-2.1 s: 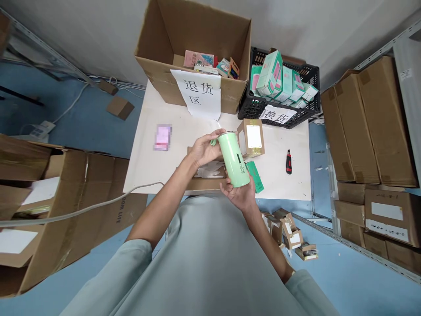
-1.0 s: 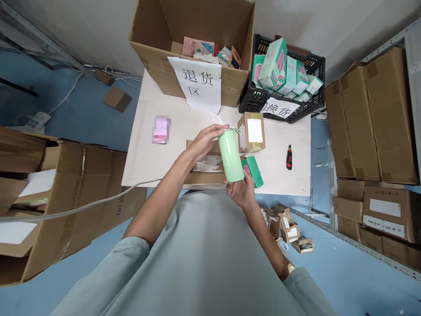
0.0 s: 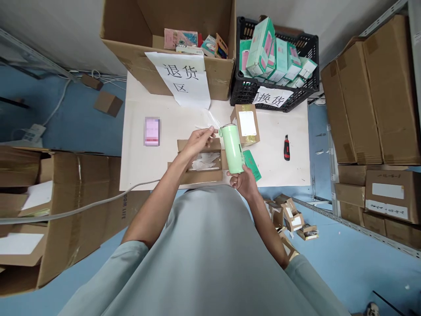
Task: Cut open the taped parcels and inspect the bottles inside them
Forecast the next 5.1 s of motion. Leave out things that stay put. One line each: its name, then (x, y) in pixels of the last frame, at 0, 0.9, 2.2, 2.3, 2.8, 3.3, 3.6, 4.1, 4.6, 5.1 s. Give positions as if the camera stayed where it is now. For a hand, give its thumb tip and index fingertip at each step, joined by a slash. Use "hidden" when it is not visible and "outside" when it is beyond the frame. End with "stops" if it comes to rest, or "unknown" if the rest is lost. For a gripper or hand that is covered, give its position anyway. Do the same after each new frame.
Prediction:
light green bottle: (232, 148) (235, 150) (239, 151) (239, 150) (243, 144) (242, 150) (244, 151) (247, 148) (255, 150) hidden
green product box: (251, 165) (253, 160) (262, 160) (261, 160) (259, 163) (256, 166) (257, 166) (257, 164) (261, 160) (261, 160)
left hand: (218, 125)/(217, 135) (236, 131)/(224, 128) (239, 138)/(227, 132) (240, 138)/(227, 132) (239, 127)/(229, 128) (240, 135)/(231, 135) (242, 136)/(233, 136) (245, 136)/(235, 133) (262, 149)/(252, 141) (259, 164)/(257, 161)
right hand: (240, 161)/(231, 166) (239, 171)/(246, 156) (252, 165)/(257, 157) (253, 164)/(258, 157) (259, 168)/(258, 152) (259, 173)/(251, 161) (260, 172)/(254, 160) (257, 171)/(256, 152) (255, 167)/(260, 148) (254, 167)/(260, 147)

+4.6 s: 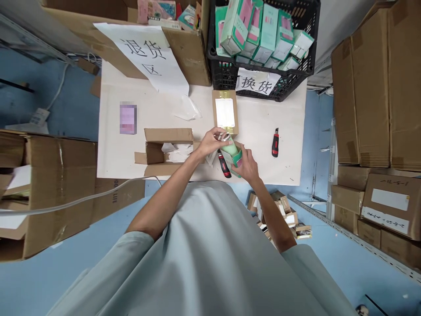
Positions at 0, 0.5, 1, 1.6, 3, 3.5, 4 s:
green product box: (236, 156) (235, 156) (231, 157) (233, 153) (241, 101) (259, 59) (278, 14)
left hand: (234, 144)/(226, 135) (234, 160)/(233, 157) (223, 156)/(227, 142) (221, 128)/(221, 119) (242, 98)/(238, 84) (230, 72)/(230, 69) (128, 134)/(127, 131)
right hand: (233, 164)/(240, 143) (233, 163)/(240, 142) (232, 171)/(238, 152) (228, 171)/(230, 160) (235, 121)/(251, 110) unknown

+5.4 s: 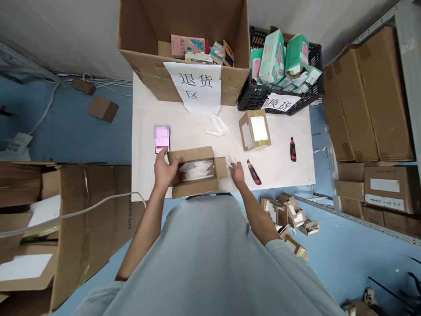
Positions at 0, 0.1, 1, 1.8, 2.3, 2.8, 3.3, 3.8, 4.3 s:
open cardboard box with white padding: (194, 171) (195, 171) (193, 172) (193, 173) (198, 170) (210, 167) (216, 162) (217, 165) (223, 168)
crumpled clear plastic wrap: (218, 126) (218, 126) (218, 126) (216, 124) (215, 140) (233, 141) (219, 161) hidden hidden
small clear plastic scrap: (230, 162) (230, 161) (196, 163) hidden hidden hidden hidden hidden hidden
left hand: (178, 157)/(168, 146) (178, 158)/(167, 147) (173, 158)/(166, 155) (169, 161)/(163, 161) (179, 155)/(173, 153) (192, 151)/(187, 149) (197, 153)/(185, 142) (194, 167)/(198, 165) (196, 164)/(191, 154)
right hand: (231, 167)/(230, 164) (232, 167)/(230, 165) (200, 172)/(195, 165) (215, 134)/(216, 135) (221, 147)/(217, 150) (233, 148)/(231, 152) (219, 171)/(218, 165) (240, 162)/(237, 162) (248, 175)/(243, 169)

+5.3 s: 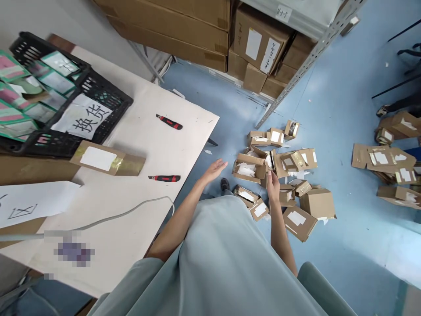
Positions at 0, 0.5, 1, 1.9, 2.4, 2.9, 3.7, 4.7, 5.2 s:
taped parcel with white labels: (107, 160) (107, 160) (109, 160) (107, 211) (129, 218) (121, 222) (128, 218) (121, 227) (100, 231)
left hand: (228, 162)/(224, 159) (170, 169)/(175, 168) (91, 226)/(108, 219) (98, 235)/(93, 227) (130, 242)/(123, 234) (109, 243)/(111, 240) (131, 242)/(131, 237) (108, 251)/(105, 254) (105, 246)/(100, 240)
right hand: (269, 171)/(266, 169) (205, 157)/(207, 160) (118, 155)/(134, 160) (102, 198)/(117, 192) (141, 218)/(145, 201) (122, 209)/(134, 205) (143, 210)/(147, 205) (128, 211)/(140, 201) unknown

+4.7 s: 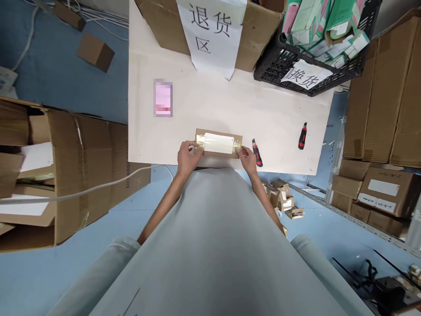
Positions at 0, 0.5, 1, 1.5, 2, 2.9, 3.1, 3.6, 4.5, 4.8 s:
taped parcel with white labels: (218, 145) (231, 145) (204, 143) (215, 143) (220, 150) (213, 133) (214, 133) (210, 133) stops
red and black utility knife: (257, 154) (257, 154) (257, 154) (257, 154) (257, 154) (255, 150) (253, 151) (238, 146) (200, 133) (196, 133)
left hand: (201, 148)/(198, 146) (222, 157)/(222, 148) (181, 143)/(182, 144) (197, 145)/(190, 145) (203, 158)/(199, 155) (191, 136)/(189, 131) (190, 135)/(188, 131) (193, 137)/(191, 129) stops

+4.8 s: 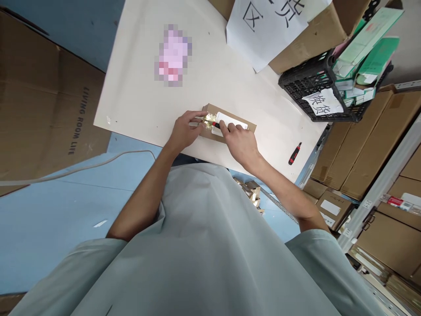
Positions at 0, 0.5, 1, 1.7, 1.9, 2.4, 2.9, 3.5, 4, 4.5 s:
taped parcel with white labels: (227, 125) (228, 128) (230, 129) (232, 131) (231, 131) (228, 129) (222, 126) (230, 125) (236, 131) (236, 131)
red and black utility knife: (218, 126) (229, 132) (241, 135) (262, 146) (259, 146) (252, 143) (247, 146) (254, 140) (246, 146) (225, 145)
left hand: (205, 125)/(207, 114) (205, 126)/(207, 115) (210, 122)/(209, 117) (210, 122)/(208, 119) (210, 122)/(208, 118) (212, 120)/(207, 116) (210, 118)/(196, 113) (202, 123)/(198, 121) (222, 118)/(220, 113) (226, 120)/(222, 115)
right hand: (228, 136)/(221, 123) (239, 141)/(232, 131) (252, 142)/(243, 133) (266, 149)/(261, 143) (264, 148)/(259, 143) (257, 147)/(249, 141) (251, 145)/(243, 142) (258, 142)/(247, 143) (247, 151)/(246, 138) (223, 148)/(229, 132)

